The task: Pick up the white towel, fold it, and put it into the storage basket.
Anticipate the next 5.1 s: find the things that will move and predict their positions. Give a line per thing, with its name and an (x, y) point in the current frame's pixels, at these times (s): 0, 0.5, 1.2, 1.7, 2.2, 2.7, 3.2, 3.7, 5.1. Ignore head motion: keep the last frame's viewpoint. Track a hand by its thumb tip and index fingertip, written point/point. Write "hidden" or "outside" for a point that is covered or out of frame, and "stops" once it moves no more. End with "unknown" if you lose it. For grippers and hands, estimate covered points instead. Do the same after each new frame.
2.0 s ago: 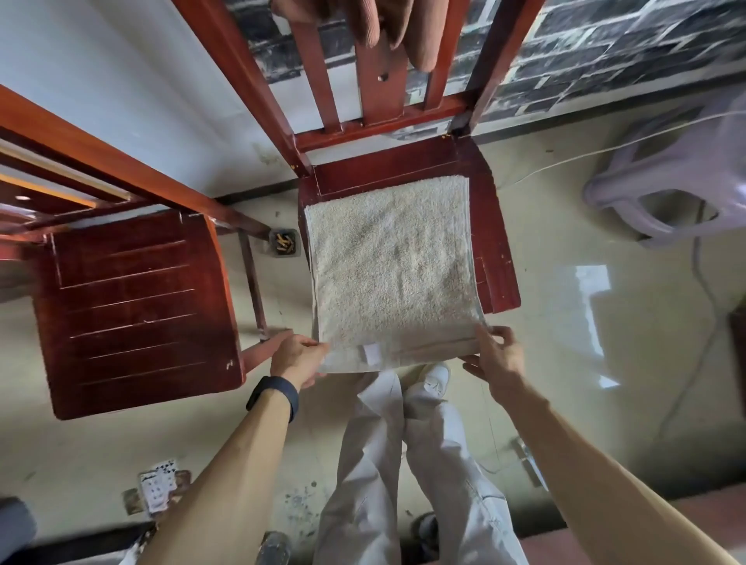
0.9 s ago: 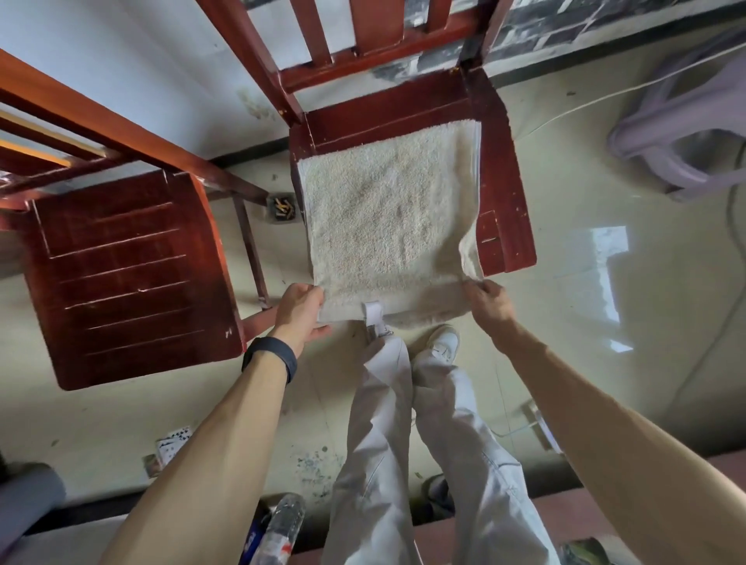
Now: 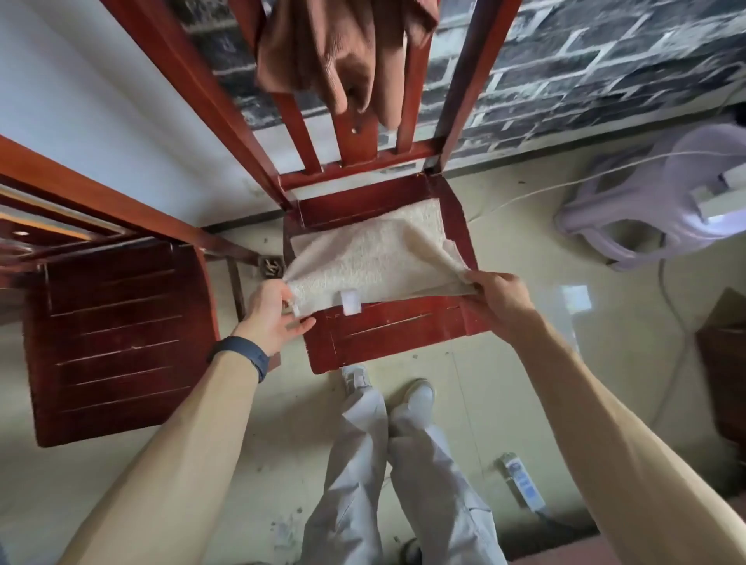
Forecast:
white towel: (375, 259) (380, 274) (381, 274) (401, 273) (527, 201) (524, 210) (516, 181) (484, 270) (391, 178)
left hand: (293, 302)/(294, 289) (311, 334)/(313, 328) (233, 293)/(283, 278) (155, 205)/(57, 165) unknown
right hand: (463, 278)/(462, 282) (468, 324)/(468, 322) (493, 295)/(482, 278) (734, 114)/(716, 86) outside outside unknown

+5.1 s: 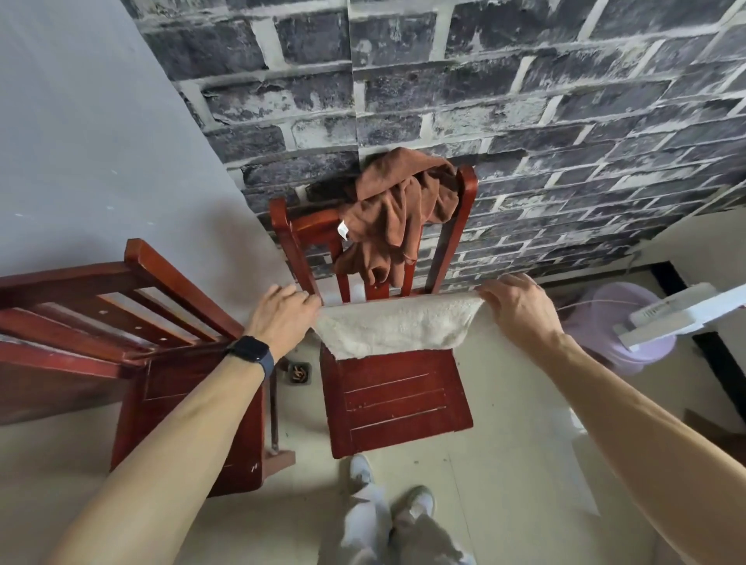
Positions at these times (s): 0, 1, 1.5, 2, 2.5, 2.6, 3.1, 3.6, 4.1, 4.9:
white towel: (396, 325) (386, 396) (386, 398) (382, 393) (392, 376) (387, 372) (390, 375) (388, 411) (386, 390) (387, 387)
left hand: (308, 310)/(309, 310) (335, 403)/(329, 402) (334, 378)/(331, 384) (365, 396)/(356, 375) (376, 368)/(386, 346) (386, 360)/(401, 342) (363, 423)/(355, 425) (366, 461)/(351, 459) (367, 406)/(364, 408) (367, 359)/(359, 370)
right hand: (487, 292)/(483, 288) (443, 399)/(446, 401) (434, 364)/(436, 366) (401, 387)/(410, 372) (416, 403)/(432, 385) (407, 425)/(425, 406) (411, 427)/(422, 430) (414, 455)/(430, 459) (414, 412)/(413, 410) (416, 365)/(419, 376)

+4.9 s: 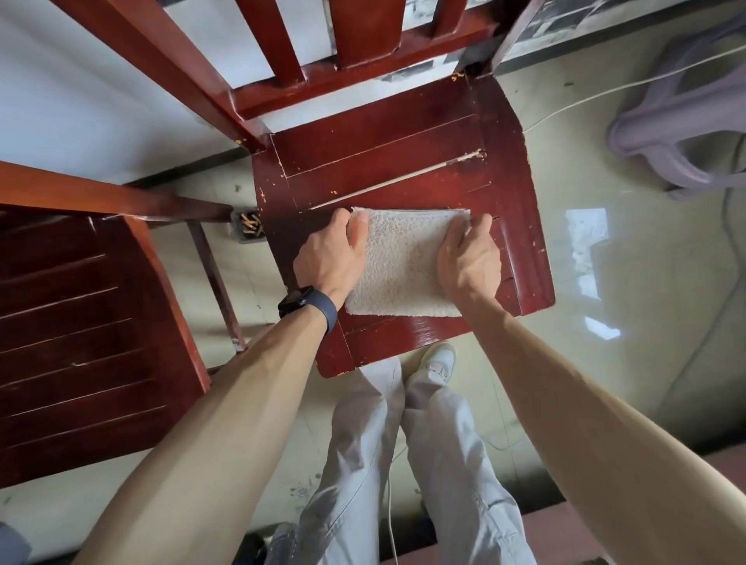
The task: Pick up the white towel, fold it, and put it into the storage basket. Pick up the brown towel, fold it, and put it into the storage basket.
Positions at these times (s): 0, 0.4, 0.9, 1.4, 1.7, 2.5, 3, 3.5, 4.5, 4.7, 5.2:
white towel: (404, 262) (408, 262) (408, 259) (483, 270) outside outside outside outside outside stops
left hand: (359, 212)/(346, 234) (376, 231)/(351, 227) (374, 236)/(340, 201) (455, 255)/(431, 248) outside unknown
right hand: (464, 212)/(466, 231) (448, 239)/(471, 218) (451, 247)/(476, 234) (545, 305)/(551, 302) outside unknown

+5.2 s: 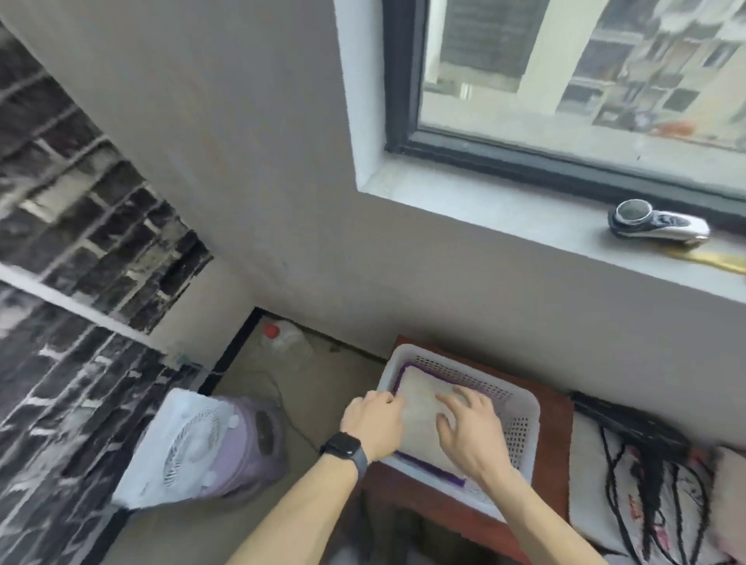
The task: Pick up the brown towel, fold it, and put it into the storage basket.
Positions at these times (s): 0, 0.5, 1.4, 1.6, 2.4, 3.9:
left hand: (394, 414)/(401, 398) outside unknown
right hand: (439, 414)/(436, 396) outside unknown

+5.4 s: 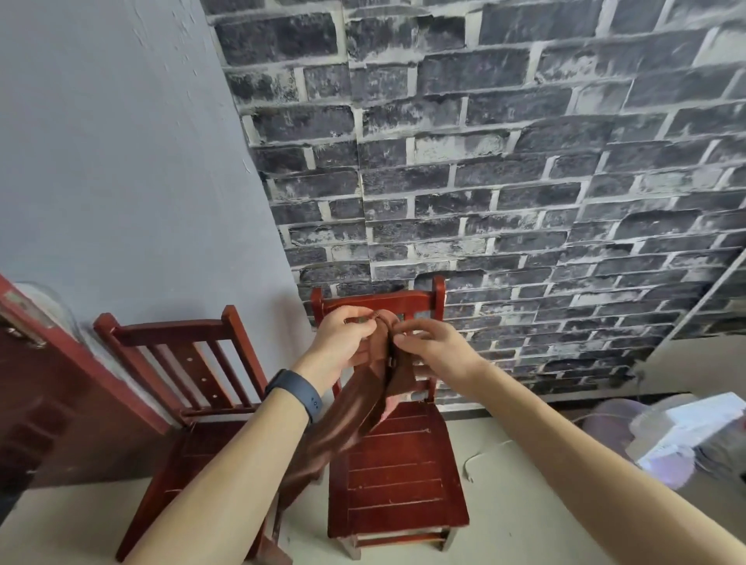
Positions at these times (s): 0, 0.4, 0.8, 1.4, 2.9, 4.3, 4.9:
brown towel: (361, 396) (363, 389) (403, 380) (412, 358) (410, 438) (386, 425) (379, 426)
left hand: (373, 321)/(373, 312) (357, 319)/(357, 309) (359, 316)/(356, 305) (410, 302)/(413, 303) (409, 383)/(400, 359) (313, 370)/(316, 368) (295, 415)/(296, 398)
right hand: (395, 342)/(392, 335) (391, 328)/(383, 323) (389, 318)/(385, 309) (449, 288)/(456, 282) (415, 402)/(424, 389) (483, 422)/(474, 412) (471, 403)/(462, 386)

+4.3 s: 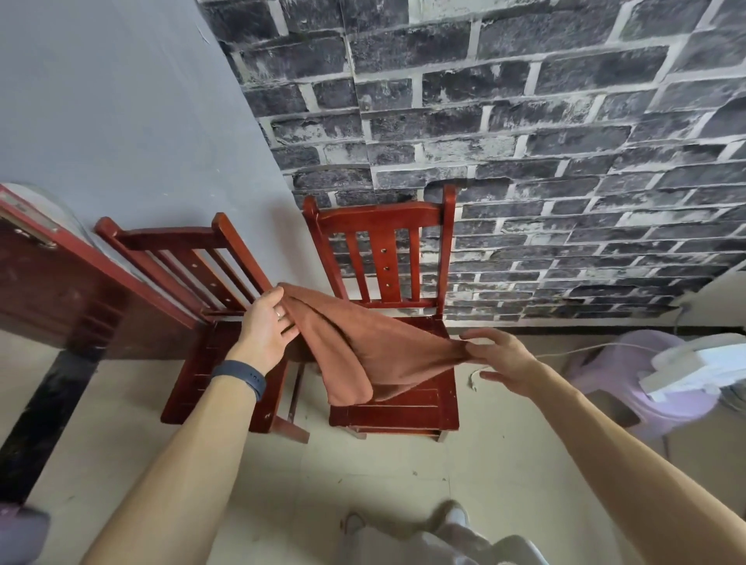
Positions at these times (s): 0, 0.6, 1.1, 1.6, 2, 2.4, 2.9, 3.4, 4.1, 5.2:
brown towel: (364, 347) (358, 347) (374, 409) (388, 363) (394, 357) (395, 358) (385, 338) (392, 350) (393, 352) (363, 378)
left hand: (284, 289)/(291, 286) (271, 331)/(272, 314) (286, 395)/(287, 391) (328, 329)/(325, 331) (349, 329)/(338, 318) (353, 396)/(347, 402) (334, 336)/(332, 336) (345, 379)/(342, 382) (345, 381)/(343, 387) (311, 338)/(309, 337)
right hand: (469, 352)/(461, 342) (460, 332)/(453, 313) (467, 410)/(461, 400) (448, 324)/(449, 326) (435, 331)/(448, 320) (441, 396)/(451, 396) (437, 330)/(442, 330) (440, 382)/(442, 383) (444, 390)/(447, 391) (451, 364)/(450, 357)

